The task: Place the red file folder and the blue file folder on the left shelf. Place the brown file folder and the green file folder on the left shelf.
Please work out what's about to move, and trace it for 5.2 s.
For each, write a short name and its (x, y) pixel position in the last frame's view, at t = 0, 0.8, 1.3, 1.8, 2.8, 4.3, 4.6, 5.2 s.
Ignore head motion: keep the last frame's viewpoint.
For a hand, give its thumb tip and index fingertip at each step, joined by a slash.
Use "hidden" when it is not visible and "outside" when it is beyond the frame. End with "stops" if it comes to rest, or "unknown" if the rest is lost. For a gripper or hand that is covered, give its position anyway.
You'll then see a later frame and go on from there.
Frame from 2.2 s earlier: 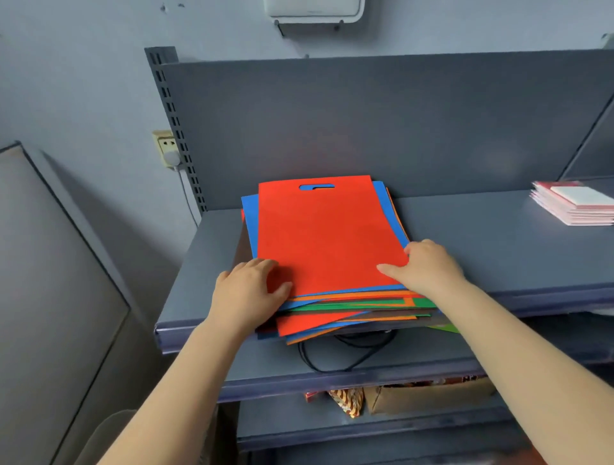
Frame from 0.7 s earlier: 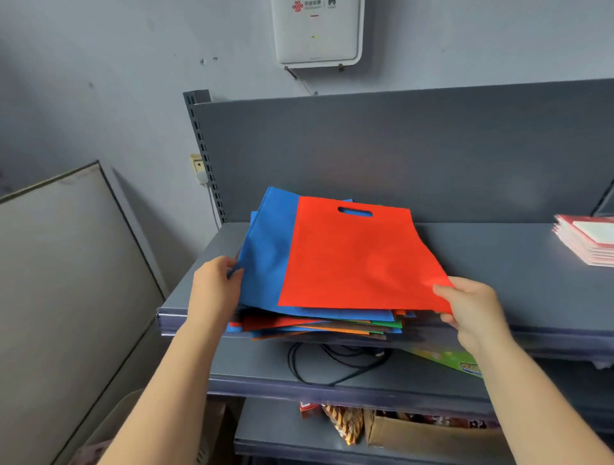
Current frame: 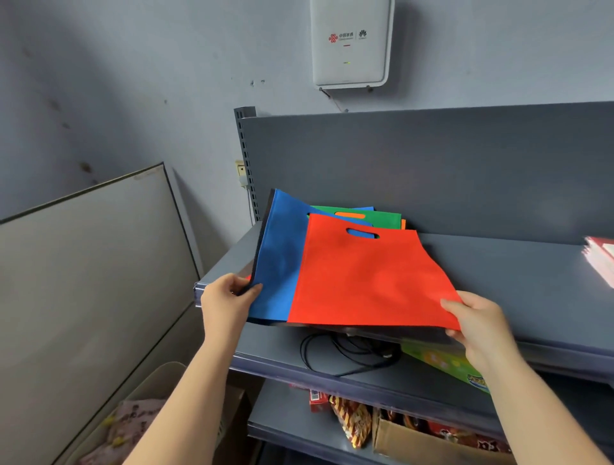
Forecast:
red bag-style folder: (366, 273) (350, 248) (285, 259) outside hidden hidden hidden hidden
blue bag-style folder: (282, 259) (279, 233) (149, 250) hidden hidden hidden hidden hidden
brown bag-style folder: (262, 240) (286, 268) stops
left hand: (257, 285)/(251, 292) (245, 237)/(251, 241) (81, 303)/(80, 290) unknown
right hand: (439, 298)/(436, 290) (414, 272)/(410, 256) (365, 294)/(358, 279) (124, 423)/(84, 432) unknown

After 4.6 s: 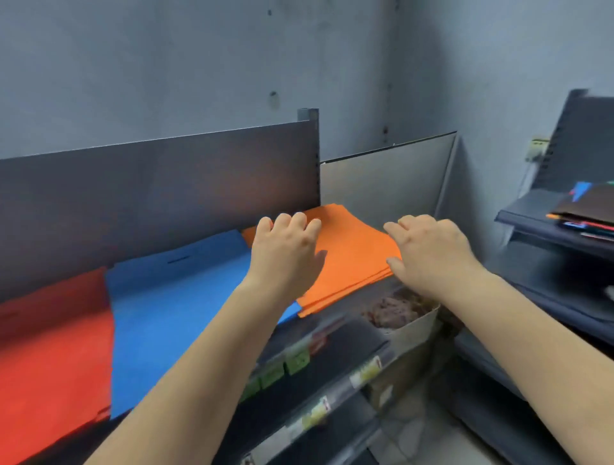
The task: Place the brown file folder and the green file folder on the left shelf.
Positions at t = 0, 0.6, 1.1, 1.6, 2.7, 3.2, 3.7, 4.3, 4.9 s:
brown bag-style folder: (593, 203) (593, 203) (593, 203) outside outside outside (583, 213) (329, 243) outside
green bag-style folder: outside outside outside outside (604, 211) (584, 190) (497, 181) (176, 262) hidden
left hand: (327, 243)/(315, 218) (552, 221)/(543, 203) (606, 217)/(596, 212) outside (589, 199)/(587, 198) (583, 203)/(596, 197) (503, 218)/(530, 206) (162, 391)/(174, 363) unknown
right hand: (380, 249)/(385, 224) outside outside outside outside outside outside (421, 274)/(422, 256) (14, 407)/outside

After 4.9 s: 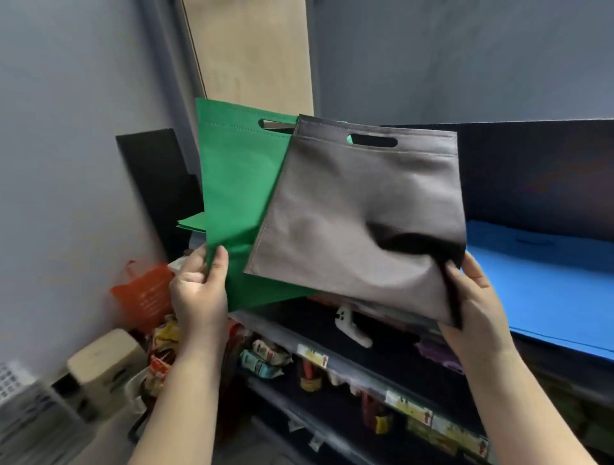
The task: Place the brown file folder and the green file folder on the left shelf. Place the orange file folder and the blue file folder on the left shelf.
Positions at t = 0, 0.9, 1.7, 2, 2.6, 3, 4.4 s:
brown bag-style folder: (365, 216) (248, 179) (264, 186) (262, 197) (262, 217) (262, 217) hidden
green bag-style folder: (240, 197) (182, 183) (239, 220) (239, 220) (239, 220) (239, 220) hidden
left hand: (219, 247)/(225, 240) (157, 203)/(162, 198) (206, 210)/(203, 203) (241, 201)/(243, 207) (253, 223)/(252, 219) (303, 231)/(306, 221) unknown
right hand: (441, 263)/(437, 245) (290, 202)/(287, 187) (296, 201)/(292, 189) (302, 210)/(299, 198) (321, 239)/(334, 230) (353, 245)/(368, 237) unknown

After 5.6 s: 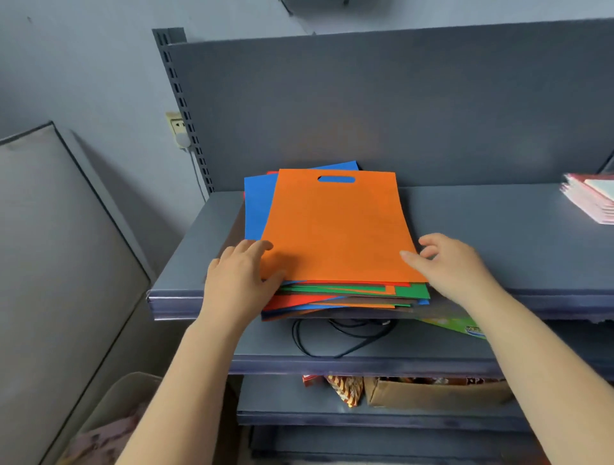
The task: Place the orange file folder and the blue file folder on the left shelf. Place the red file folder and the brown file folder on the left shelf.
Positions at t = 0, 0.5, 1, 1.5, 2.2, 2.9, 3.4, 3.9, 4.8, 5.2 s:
orange bag-style folder: (338, 227) (354, 219) (359, 212) (355, 195) (94, 362) hidden hidden hidden hidden hidden
blue bag-style folder: (257, 204) (257, 204) (263, 223) (228, 212) hidden hidden hidden hidden hidden hidden
left hand: (280, 265)/(270, 239) (291, 255)/(263, 243) (251, 250)/(239, 249) (187, 254)/(197, 238) unknown
right hand: (398, 250)/(414, 239) (421, 243)/(426, 242) (432, 230)/(431, 218) (439, 221)/(434, 207) (307, 377)/(291, 362) unknown

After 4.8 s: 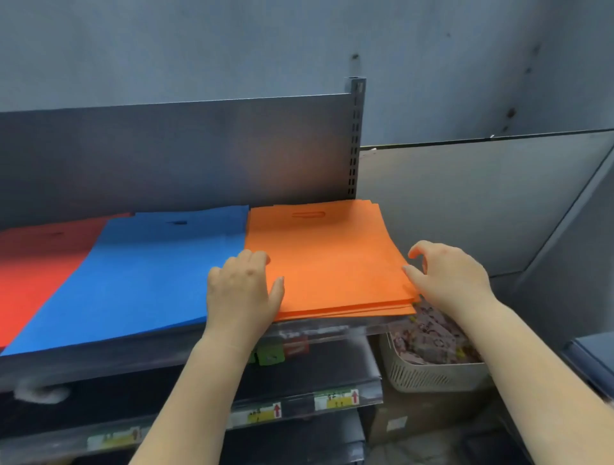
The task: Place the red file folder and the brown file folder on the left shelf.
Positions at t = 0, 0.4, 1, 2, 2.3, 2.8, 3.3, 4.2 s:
red bag-style folder: outside outside outside outside outside outside outside (401, 214)
brown bag-style folder: hidden outside outside outside outside outside outside (218, 228)
left hand: (281, 269)/(266, 253) (489, 288)/(482, 272) outside outside outside outside outside (161, 297)/(163, 301)
right hand: (403, 258)/(410, 246) (588, 285)/(597, 267) outside outside outside outside outside (485, 284)/(489, 266)

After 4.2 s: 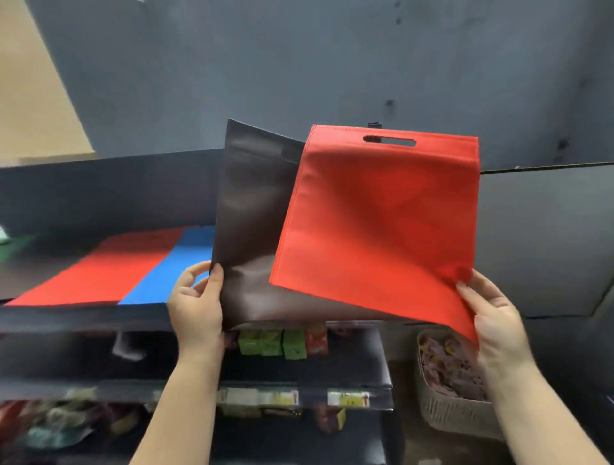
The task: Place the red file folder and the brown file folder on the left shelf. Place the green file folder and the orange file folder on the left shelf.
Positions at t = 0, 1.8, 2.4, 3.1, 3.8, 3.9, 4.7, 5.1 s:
red bag-style folder: (382, 222) (7, 206) (22, 214) (67, 267) (72, 270) (72, 270) hidden hidden
brown bag-style folder: (254, 225) (16, 277) (56, 276) (56, 276) (56, 276) hidden hidden hidden
left hand: (216, 264)/(217, 262) outside outside (50, 278)/(50, 275) (167, 269)/(176, 249) (209, 278)/(219, 255) outside outside
right hand: (455, 283)/(455, 267) (76, 234)/(75, 222) (75, 244)/(74, 231) (136, 266)/(148, 259) (223, 283)/(243, 270) (263, 305)/(288, 288) outside outside

